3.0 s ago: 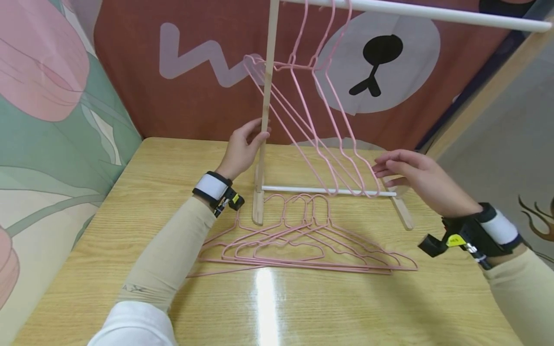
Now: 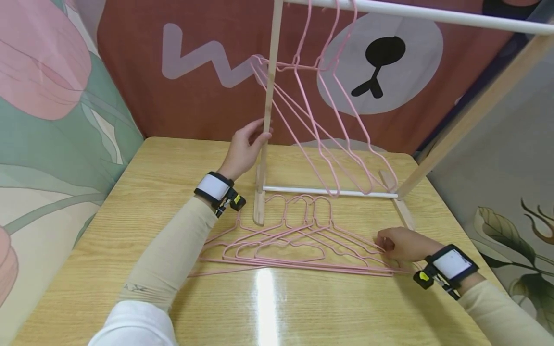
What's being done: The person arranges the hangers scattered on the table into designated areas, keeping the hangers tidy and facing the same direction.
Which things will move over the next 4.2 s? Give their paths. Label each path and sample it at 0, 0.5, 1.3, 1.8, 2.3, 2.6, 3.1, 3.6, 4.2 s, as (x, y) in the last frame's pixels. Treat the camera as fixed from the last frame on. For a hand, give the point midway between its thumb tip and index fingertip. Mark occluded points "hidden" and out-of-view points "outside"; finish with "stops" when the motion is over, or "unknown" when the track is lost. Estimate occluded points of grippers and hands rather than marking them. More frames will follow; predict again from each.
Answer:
pink wire hanger: (332, 243) (336, 243) (342, 236) (344, 234) (345, 232) (348, 228) (359, 216) (376, 184) hidden
right hand: (384, 254) (387, 251) (396, 240) (401, 239) (402, 237) (407, 234) (417, 223) (435, 207) unknown

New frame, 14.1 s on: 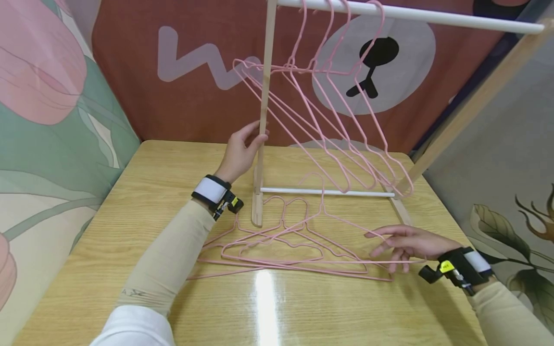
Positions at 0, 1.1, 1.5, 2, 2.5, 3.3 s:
pink wire hanger: (327, 235) (341, 215) (363, 189) (388, 170) (415, 131) hidden
right hand: (380, 240) (397, 225) (418, 212) (444, 192) (471, 163) unknown

